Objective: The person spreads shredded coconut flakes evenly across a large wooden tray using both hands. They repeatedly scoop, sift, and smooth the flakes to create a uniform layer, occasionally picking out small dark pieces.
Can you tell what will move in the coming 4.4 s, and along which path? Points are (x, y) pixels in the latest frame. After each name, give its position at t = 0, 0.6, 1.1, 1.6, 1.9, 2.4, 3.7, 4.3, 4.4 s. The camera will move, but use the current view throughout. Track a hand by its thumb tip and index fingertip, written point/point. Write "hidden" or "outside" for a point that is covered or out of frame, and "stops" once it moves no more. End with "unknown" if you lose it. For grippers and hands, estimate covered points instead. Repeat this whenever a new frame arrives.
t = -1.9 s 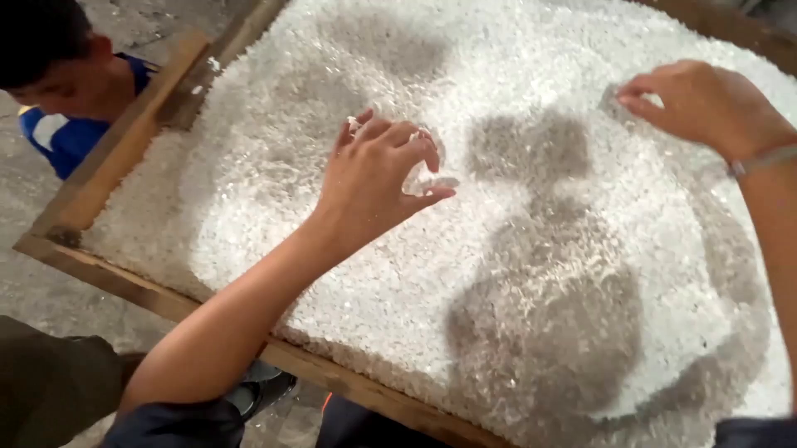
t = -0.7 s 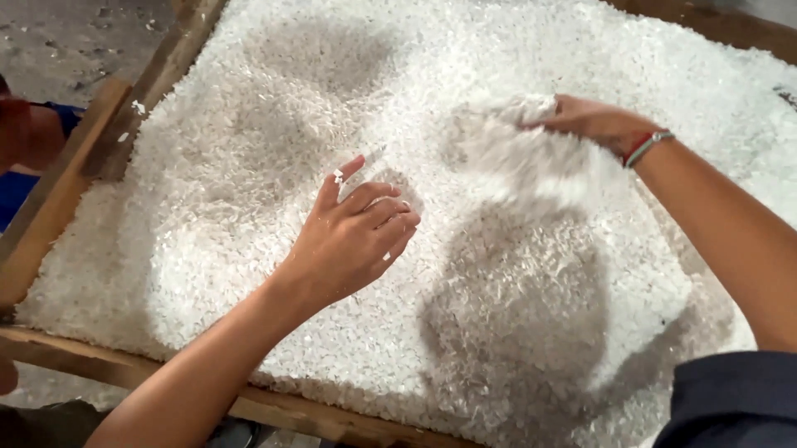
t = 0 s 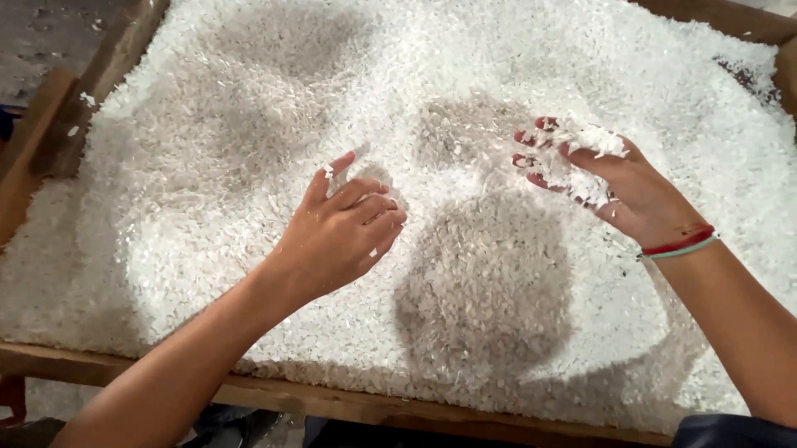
white shredded flakes: (575, 162) (572, 198) (579, 207) (449, 201) (460, 206) (486, 227) (479, 224) stops
left hand: (398, 222)/(396, 221) (398, 230)/(406, 223) (408, 232)/(415, 225) (465, 321)/(508, 301) (462, 308)/(509, 277) (464, 292)/(501, 261) (438, 288)/(462, 274) (435, 287)/(457, 273) (432, 284)/(455, 272)
right hand: (568, 149)/(622, 142) (586, 233)/(597, 165) (574, 195)/(559, 180) (527, 323)/(507, 297) (523, 307)/(509, 274) (509, 289)/(504, 253) (631, 264)/(641, 265) (630, 273)/(639, 276) (642, 278)/(644, 274)

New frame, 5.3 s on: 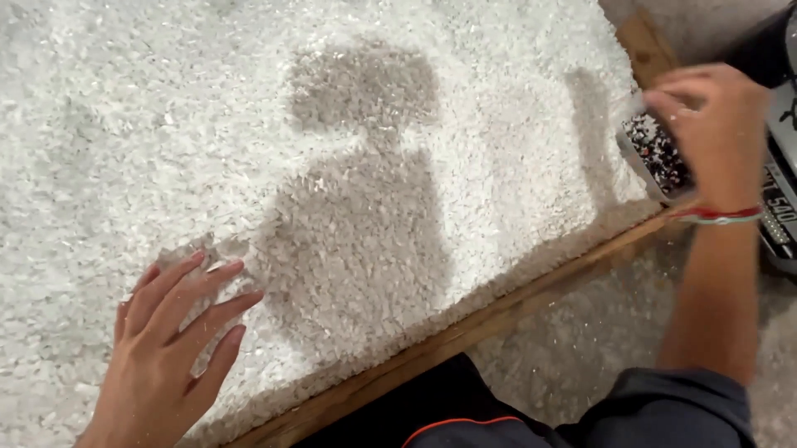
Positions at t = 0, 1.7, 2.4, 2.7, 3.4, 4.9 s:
white shredded flakes: (299, 180) (254, 110) (214, 196) (214, 196) (170, 97) (69, 150)
left hand: (236, 330)/(258, 298) (237, 105)/(230, 103) (7, 425)/(47, 411) outside (70, 132)/(89, 93) outside/(29, 169)
right hand: (645, 98)/(655, 92) (329, 64)/(287, 71) (289, 350)/(228, 368) (243, 398)/(182, 433) (131, 158)/(116, 136) (199, 304)/(170, 290)

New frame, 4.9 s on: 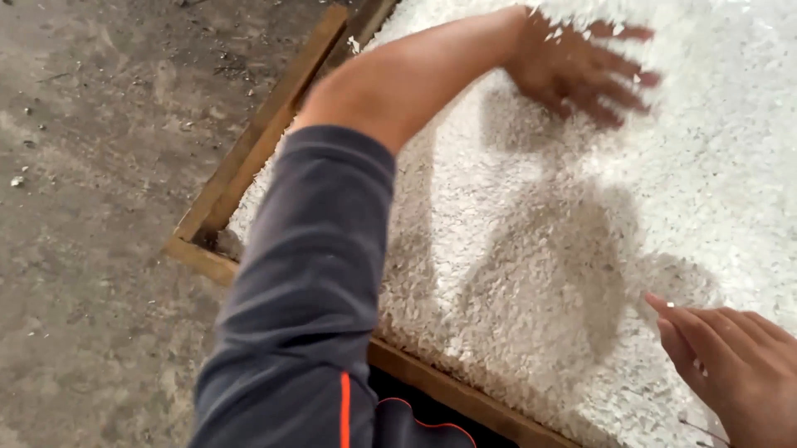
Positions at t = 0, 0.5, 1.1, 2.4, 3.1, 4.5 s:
white shredded flakes: (573, 112) (574, 143) (520, 145) (468, 166) (461, 184) (600, 262)
left hand: (581, 124)/(629, 132) (573, 145)/(604, 119) (459, 52)/(468, 15) (472, 191)/(451, 154) (486, 163)/(447, 142) (496, 376)/(545, 393)
right hand: (659, 326)/(650, 297) (677, 307)/(672, 294) (626, 324)/(626, 319) (660, 313)/(651, 305) (683, 319)/(665, 296) outside/(655, 429)

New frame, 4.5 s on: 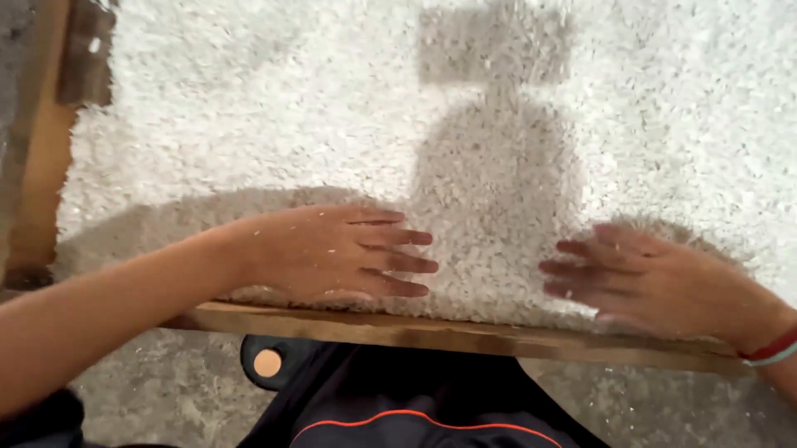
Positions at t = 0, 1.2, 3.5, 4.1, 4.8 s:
white shredded flakes: (436, 149) (552, 80) (760, 117) (768, 179) outside
left hand: (375, 300)/(424, 297) (534, 62)/(552, 9) (720, 112)/(707, 79) (652, 183)/(676, 103) (720, 213)/(607, 167)
right hand: (606, 297)/(547, 287) (572, 94)/(575, 36) (700, 134)/(711, 64) (734, 205)/(754, 137) (770, 258)/(778, 183)

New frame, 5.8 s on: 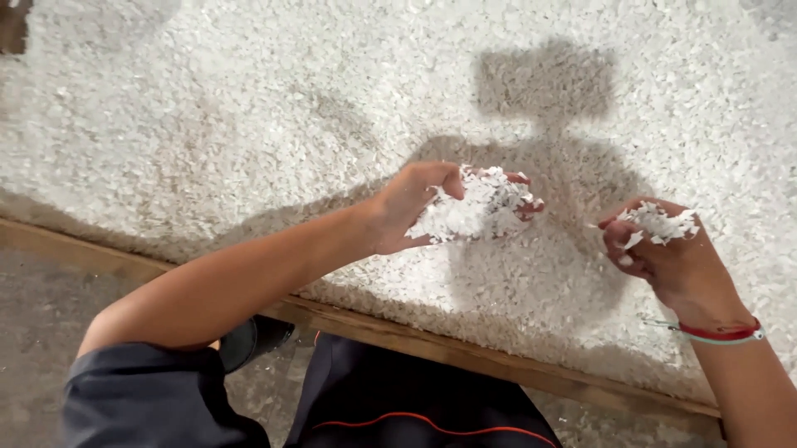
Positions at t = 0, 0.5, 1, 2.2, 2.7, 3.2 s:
white shredded flakes: (473, 205) (473, 172) (514, 260) (514, 260) (514, 260) (621, 200)
left hand: (456, 196)/(457, 197) (476, 197)/(501, 141) (461, 137)/(431, 155) (462, 235)/(463, 250) (527, 152)/(538, 117) (703, 260)/(757, 254)
right hand: (622, 247)/(608, 229) (587, 220)/(622, 213) (665, 246)/(657, 214) unknown

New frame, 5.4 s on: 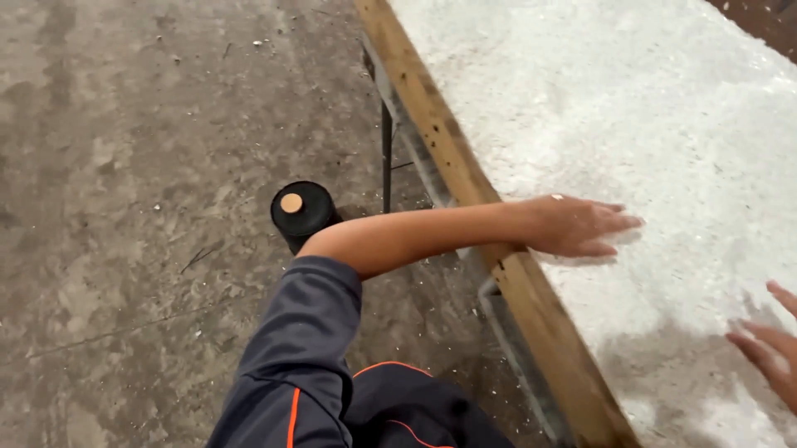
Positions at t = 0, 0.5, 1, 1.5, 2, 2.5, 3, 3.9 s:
white shredded flakes: (635, 187) (635, 187) (635, 187) (635, 187) (635, 187) outside outside outside
left hand: (621, 256)/(648, 225) (649, 314)/(682, 278) (692, 355)/(706, 353) (717, 338)/(727, 323) (724, 318)/(708, 318) outside outside outside

